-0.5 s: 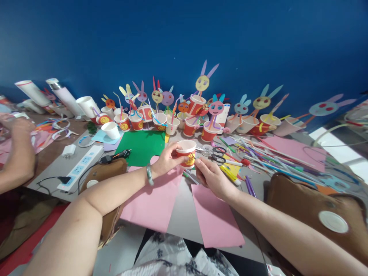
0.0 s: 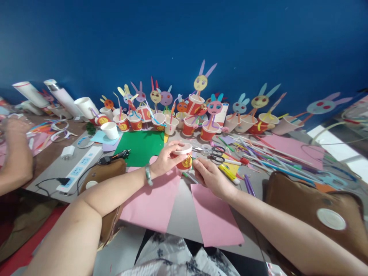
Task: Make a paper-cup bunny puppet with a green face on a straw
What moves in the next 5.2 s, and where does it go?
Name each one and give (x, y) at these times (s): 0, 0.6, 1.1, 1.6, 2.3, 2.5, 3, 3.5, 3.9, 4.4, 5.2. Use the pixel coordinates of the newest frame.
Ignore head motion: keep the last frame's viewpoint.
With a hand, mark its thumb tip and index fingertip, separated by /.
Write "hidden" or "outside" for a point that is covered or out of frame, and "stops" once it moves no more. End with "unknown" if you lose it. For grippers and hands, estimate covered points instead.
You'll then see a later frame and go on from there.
red paper cup with gold emblem: (184, 156) (183, 154) (181, 152) (180, 151) (181, 150) (181, 150) (181, 151) (182, 152) (182, 152) (177, 145) (192, 160)
small dark scissors: (194, 160) (193, 161) (192, 161) (193, 160) (193, 159) (193, 159) (192, 159) (194, 160) (194, 160) (193, 157) (213, 151)
right hand: (193, 158)/(198, 173) (192, 159)/(199, 173) (192, 160)/(199, 172) (193, 163)/(197, 169) (193, 163)/(197, 166) (193, 160)/(197, 170) (193, 162)/(196, 169) (193, 160)/(196, 171) (192, 160)/(198, 171) (193, 158)/(201, 168) (200, 150)/(208, 159)

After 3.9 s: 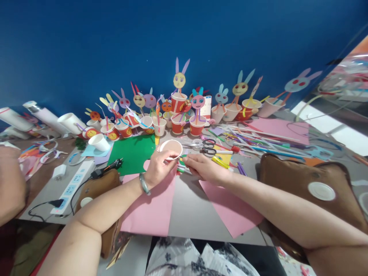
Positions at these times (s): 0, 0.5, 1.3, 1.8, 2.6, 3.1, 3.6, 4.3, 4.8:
red paper cup with gold emblem: (171, 152) (165, 146) (181, 158) (178, 161) (181, 158) (179, 157) (178, 156) stops
small dark scissors: (184, 157) (182, 155) (199, 146) (196, 151) (196, 155) (195, 156) (190, 156) (188, 160) (188, 160)
left hand: (179, 159)/(180, 156) (173, 150)/(173, 148) (177, 159)/(175, 159) (169, 157)/(171, 154) (184, 164)/(186, 153) (177, 152)/(181, 141) unknown
right hand: (181, 158)/(190, 168) (181, 156)/(192, 164) (187, 147)/(197, 153) (180, 163)/(194, 155) (178, 168)/(192, 157) (178, 164)/(193, 159) (190, 154)/(190, 170) (184, 154)/(187, 166) (184, 153)/(186, 165)

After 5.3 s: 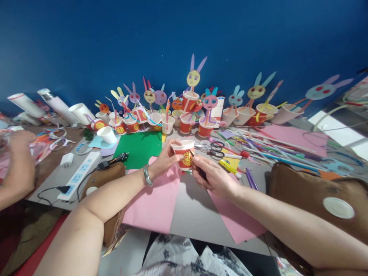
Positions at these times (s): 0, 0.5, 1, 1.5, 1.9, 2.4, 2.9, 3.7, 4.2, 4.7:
left hand: (185, 155)/(180, 146) (183, 147)/(174, 155) (183, 147)/(180, 158) (184, 150)/(183, 156) (184, 150)/(183, 156) (183, 151)/(184, 155) (184, 155)/(182, 157) (184, 159)/(182, 161) stops
right hand: (193, 154)/(194, 168) (191, 156)/(193, 169) (188, 158)/(191, 171) (189, 158)/(190, 169) (188, 158)/(189, 169) (188, 158)/(190, 170) (188, 159)/(190, 170) stops

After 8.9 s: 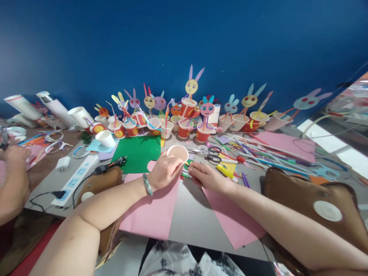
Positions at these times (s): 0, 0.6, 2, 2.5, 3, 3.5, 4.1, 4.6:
red paper cup with gold emblem: (178, 156) (177, 156) (182, 151) (185, 147) (184, 147) (181, 151) (181, 151) (179, 156)
small dark scissors: (188, 166) (188, 165) (193, 161) (195, 162) (194, 158) (192, 160) (194, 161) (197, 160)
left hand: (182, 165)/(181, 168) (183, 165)/(182, 168) (186, 160)/(185, 164) (186, 158)/(189, 161) (186, 160)/(191, 158) (187, 160)/(187, 162) (192, 161)/(179, 140) (187, 154)/(186, 149)
right hand: (187, 169)/(192, 177) (189, 169)/(194, 174) (192, 164)/(197, 172) (194, 163)/(198, 171) (194, 161)/(195, 168) (192, 162)/(196, 170) (194, 163)/(197, 174) (196, 166)/(199, 173)

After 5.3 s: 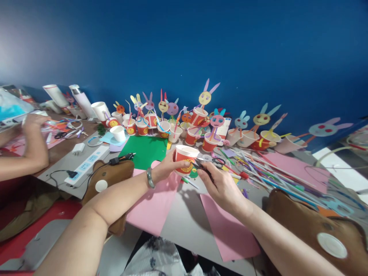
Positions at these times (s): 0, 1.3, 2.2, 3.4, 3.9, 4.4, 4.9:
red paper cup with gold emblem: (185, 160) (187, 164) (187, 164) (187, 163) (188, 164) stops
left hand: (193, 163)/(193, 152) (194, 170)/(191, 156) (194, 169)/(191, 155) (194, 170)/(191, 153) (194, 171)/(193, 155) (190, 164)/(194, 155) (191, 165)/(192, 151)
right hand: (199, 170)/(201, 175) (202, 169)/(211, 181) (201, 168)/(210, 179) stops

